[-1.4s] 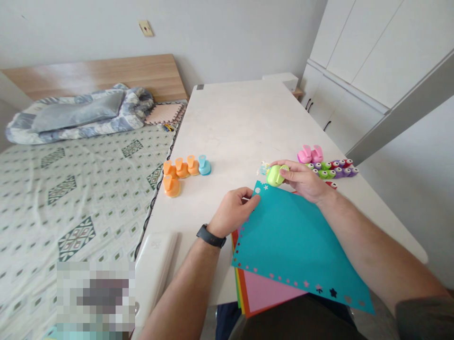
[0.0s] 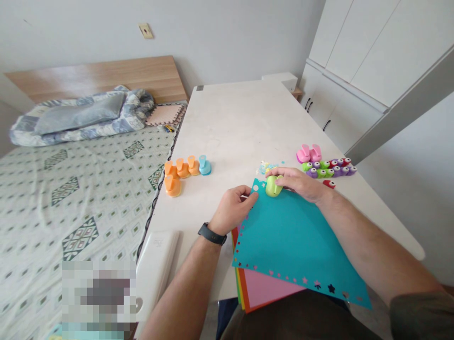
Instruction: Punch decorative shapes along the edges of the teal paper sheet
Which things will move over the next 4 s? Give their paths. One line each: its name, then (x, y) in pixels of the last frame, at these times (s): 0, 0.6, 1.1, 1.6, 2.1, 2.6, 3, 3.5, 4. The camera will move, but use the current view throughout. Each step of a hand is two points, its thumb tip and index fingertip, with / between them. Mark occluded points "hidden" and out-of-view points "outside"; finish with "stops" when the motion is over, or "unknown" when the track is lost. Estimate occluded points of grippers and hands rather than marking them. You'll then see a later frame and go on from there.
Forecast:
lime green craft punch: (273, 186) (271, 189) (272, 189) (271, 188) (272, 189) (270, 192) stops
left hand: (260, 193)/(255, 201) (261, 195)/(257, 203) (262, 195)/(258, 203) (262, 195)/(257, 203) (261, 195)/(256, 203) (261, 194)/(254, 205) (261, 195)/(255, 205) (270, 200)/(257, 206) (272, 198)/(263, 202)
right hand: (274, 182)/(266, 179) (265, 185)/(263, 184) (264, 180)/(266, 185) (268, 179)/(268, 187) (268, 180)/(267, 185) (264, 187)/(262, 187) (262, 188)/(263, 189) (262, 187)/(264, 189) (260, 191)/(260, 191)

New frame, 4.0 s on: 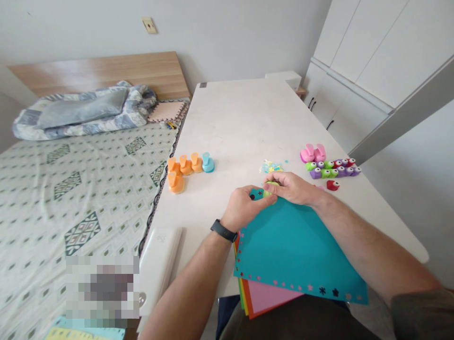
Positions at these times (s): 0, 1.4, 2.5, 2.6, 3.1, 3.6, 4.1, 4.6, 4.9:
lime green craft punch: (270, 191) (270, 193) (270, 192) (269, 192) (268, 193) (267, 196) (267, 195) (270, 187) (273, 177)
left hand: (276, 196)/(266, 200) (264, 190)/(259, 199) (274, 199)/(267, 195) (274, 200)/(266, 192) (274, 198)/(266, 194) (272, 192)/(265, 194) (270, 190)/(264, 194) (263, 189)/(259, 194) (263, 192)/(260, 196)
right hand: (264, 189)/(264, 190) (270, 189)/(263, 188) (267, 189)/(262, 189) (267, 190)/(262, 190) (265, 192)/(261, 191) (264, 193)/(259, 191) (263, 191)/(260, 191) (269, 180)/(266, 185) (274, 167)/(269, 173)

